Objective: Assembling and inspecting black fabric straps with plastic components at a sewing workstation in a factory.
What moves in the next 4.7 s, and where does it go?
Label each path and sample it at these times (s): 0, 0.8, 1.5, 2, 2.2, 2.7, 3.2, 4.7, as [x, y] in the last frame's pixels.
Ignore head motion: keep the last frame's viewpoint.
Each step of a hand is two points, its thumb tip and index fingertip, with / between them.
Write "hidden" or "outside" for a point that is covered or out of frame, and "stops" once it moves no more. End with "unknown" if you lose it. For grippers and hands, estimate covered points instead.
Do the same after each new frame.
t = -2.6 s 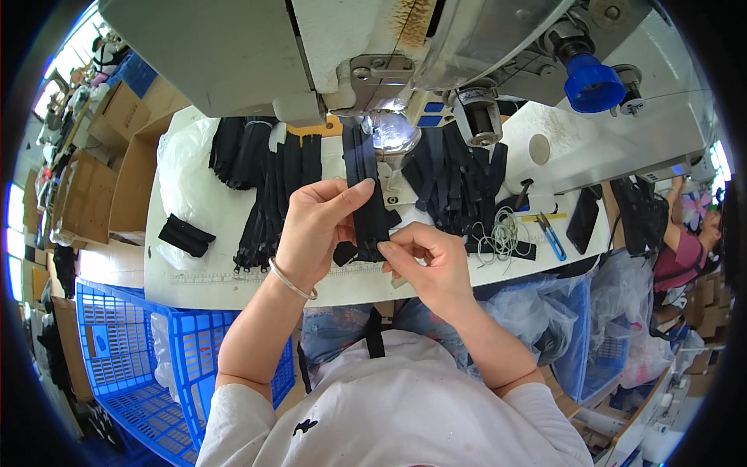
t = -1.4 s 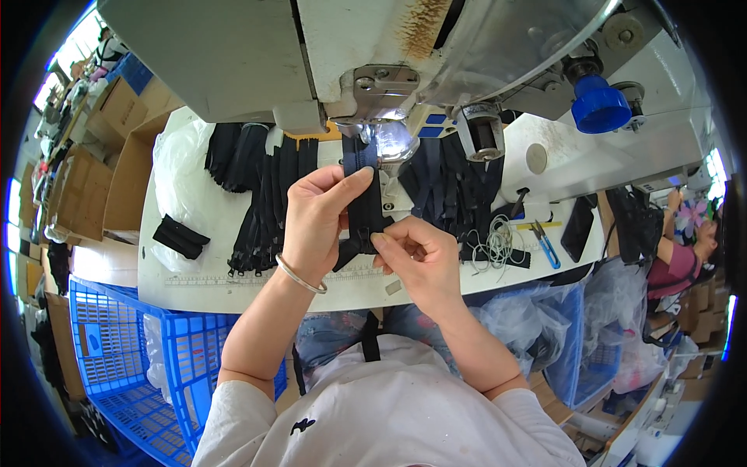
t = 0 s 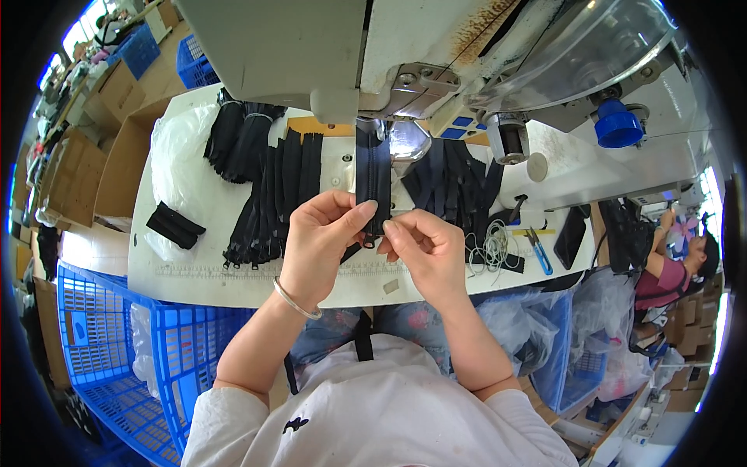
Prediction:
black zipper: [372, 182] [371, 146] [368, 137] [311, 169] [311, 181] stops
black zipper: hidden hidden hidden hidden [448, 176] [438, 225] [408, 272] [411, 257]
short black fabric strip: hidden [363, 240] [363, 240] [363, 240] [363, 240] [363, 240] [363, 240] [371, 257]
left hand: [369, 204]/[364, 211] [365, 151]/[358, 163] [353, 124]/[346, 128] [301, 147]/[296, 162] [285, 198]/[278, 199] [419, 229]/[422, 247] [423, 267]/[425, 289] [369, 274]/[366, 272]
right hand: [386, 228]/[384, 235] [386, 172]/[383, 186] [402, 244]/[395, 250] [445, 188]/[456, 181] [450, 180]/[455, 177] [445, 272]/[443, 242] [418, 317]/[418, 298] [415, 301]/[414, 296]

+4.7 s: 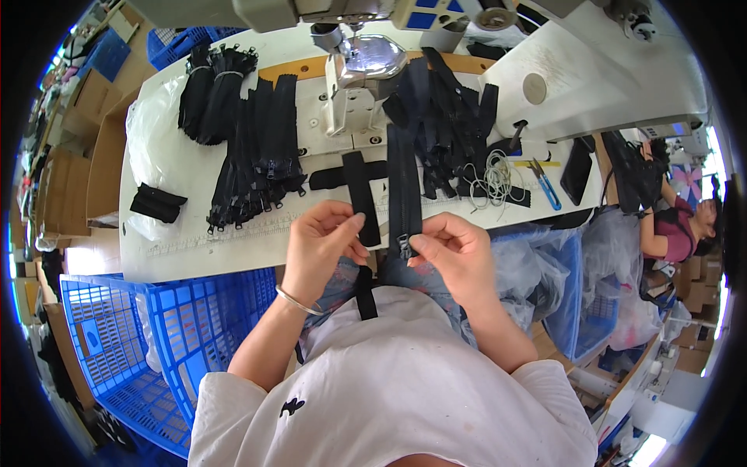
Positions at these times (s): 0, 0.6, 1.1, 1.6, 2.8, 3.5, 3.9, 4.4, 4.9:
black zipper: [404, 193] [348, 180] [340, 188] [322, 148] [342, 110] [342, 102] [338, 65] [327, 68] [371, 230]
left hand: [360, 217]/[358, 216] [363, 222]/[365, 227] [357, 219]/[359, 228] [337, 160]/[342, 176] [346, 96]/[349, 112] [336, 116]/[337, 124] [328, 64]/[328, 74] [314, 55]/[312, 63] [345, 200]/[356, 196]
right hand: [413, 242]/[412, 236] [378, 232]/[381, 232] [369, 236]/[370, 243] [363, 220]/[365, 229] [362, 157]/[364, 168] [359, 133]/[362, 145] [368, 120]/[372, 121] [385, 178]/[378, 181] [380, 190]/[368, 172]

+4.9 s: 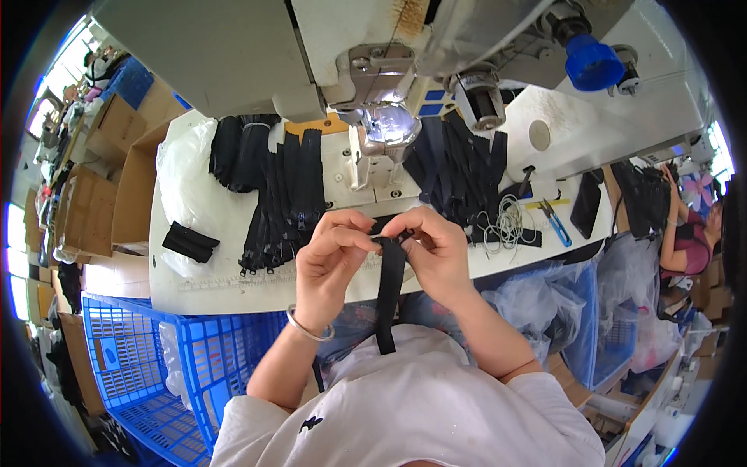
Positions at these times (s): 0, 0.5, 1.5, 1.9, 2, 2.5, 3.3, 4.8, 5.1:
black zipper: [391, 280] [391, 284] [391, 292] [391, 280] [393, 285] [318, 176] [310, 176] stops
black zipper: hidden hidden hidden hidden hidden hidden [417, 224] [435, 262] [444, 267]
left hand: [369, 252]/[378, 250] [390, 260]/[397, 247] [390, 263]/[389, 258] [388, 265]/[390, 257] [390, 271]/[393, 262] [332, 247]/[339, 238] [420, 239]/[422, 236] [359, 240]/[356, 228] [360, 236]/[354, 239]
right hand: [399, 243]/[388, 228] [419, 235]/[419, 223] [410, 262]/[410, 250] [404, 266]/[412, 254] [407, 270]/[417, 260] [433, 237]/[434, 222] [444, 247]/[456, 236] [446, 307]/[445, 303] [452, 306]/[455, 303]

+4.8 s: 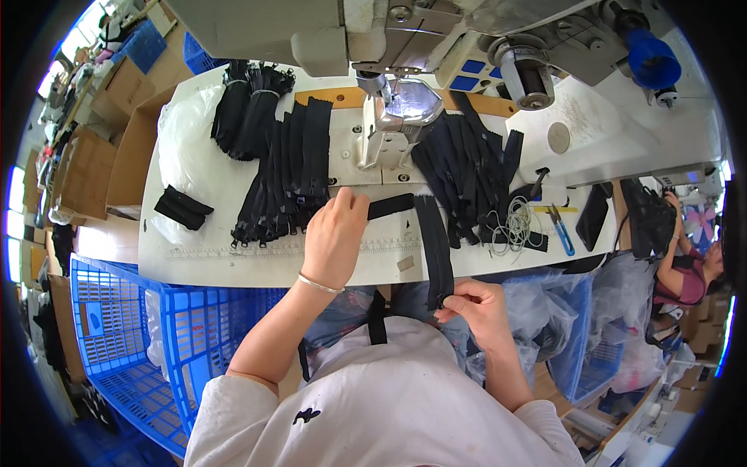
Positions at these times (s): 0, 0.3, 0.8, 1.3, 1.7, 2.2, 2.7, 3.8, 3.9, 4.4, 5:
black zipper: [437, 253] [447, 260] [367, 225] [378, 219] [378, 217] [388, 218] [396, 222] [384, 223] [384, 223] [382, 215] [345, 183]
left hand: [360, 221]/[358, 209] [363, 217]/[356, 220] [357, 239]/[370, 250] [385, 241]/[388, 252] [384, 238]/[386, 253] [390, 240]/[388, 263] [394, 233]/[398, 250] [401, 250]/[397, 259] [401, 249]/[396, 259] [389, 224]/[389, 227] [351, 193]/[357, 206]
right hand: [444, 302]/[442, 298] [451, 301]/[454, 299] [385, 260]/[389, 259] [399, 252]/[399, 258] [394, 267]/[403, 248] [392, 284]/[394, 276] [410, 256]/[414, 234] [402, 266]/[402, 274] [402, 266]/[402, 274] [403, 263]/[402, 268] [386, 262]/[393, 264]

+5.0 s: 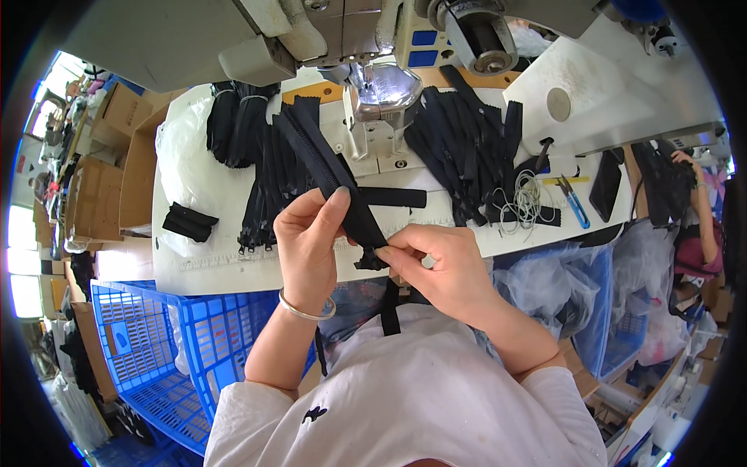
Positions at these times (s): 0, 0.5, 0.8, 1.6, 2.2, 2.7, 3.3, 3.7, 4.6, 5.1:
black zipper: [333, 181] [359, 158] [361, 153] [362, 139] [367, 143] [359, 109] [344, 96] [291, 162] [280, 157] [280, 157]
black zipper: hidden hidden hidden hidden hidden hidden hidden hidden [495, 177] [433, 197]
left hand: [340, 191]/[348, 203] [353, 128]/[341, 156] [354, 115]/[350, 139] [372, 151]/[374, 170] [361, 168]/[363, 176] [351, 112]/[351, 121] [329, 79]/[328, 82] [293, 168]/[286, 174] [474, 177]/[475, 157] [392, 199]/[386, 190]
right hand: [385, 256]/[393, 256] [378, 215]/[385, 221] [378, 203]/[383, 208] [379, 188]/[383, 195] [386, 187]/[391, 200] [377, 130]/[384, 140] [442, 226]/[441, 224] [471, 151]/[478, 142] [502, 165]/[497, 153] [455, 268]/[449, 251]

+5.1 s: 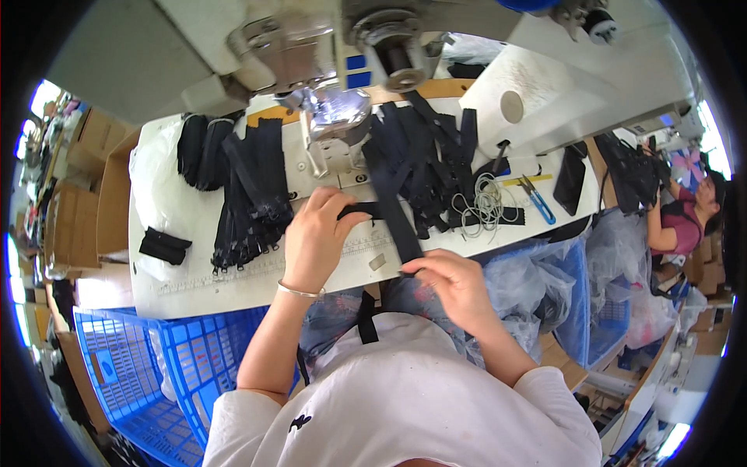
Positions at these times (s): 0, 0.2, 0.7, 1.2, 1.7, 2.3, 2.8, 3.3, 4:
black zipper: [392, 210] [395, 238] [401, 243] [330, 233] [327, 227] [323, 221] [307, 182] [317, 178] [321, 170]
short black fabric strip: [361, 210] [345, 215] [311, 204] hidden hidden hidden hidden hidden hidden
left hand: [354, 215]/[348, 206] [338, 226]/[331, 209] [322, 216]/[323, 227] [322, 240]/[337, 251] [344, 240]/[345, 258] [344, 237]/[348, 245] [310, 185]/[316, 205] [310, 161]/[321, 178] [316, 136]/[311, 156]
right hand: [420, 276]/[411, 261] [434, 272]/[431, 249] [415, 278]/[417, 276] [355, 258]/[358, 261] [356, 256]/[360, 266] [356, 255]/[361, 263] [352, 248]/[358, 251] [346, 240]/[351, 239] [339, 216]/[340, 218]

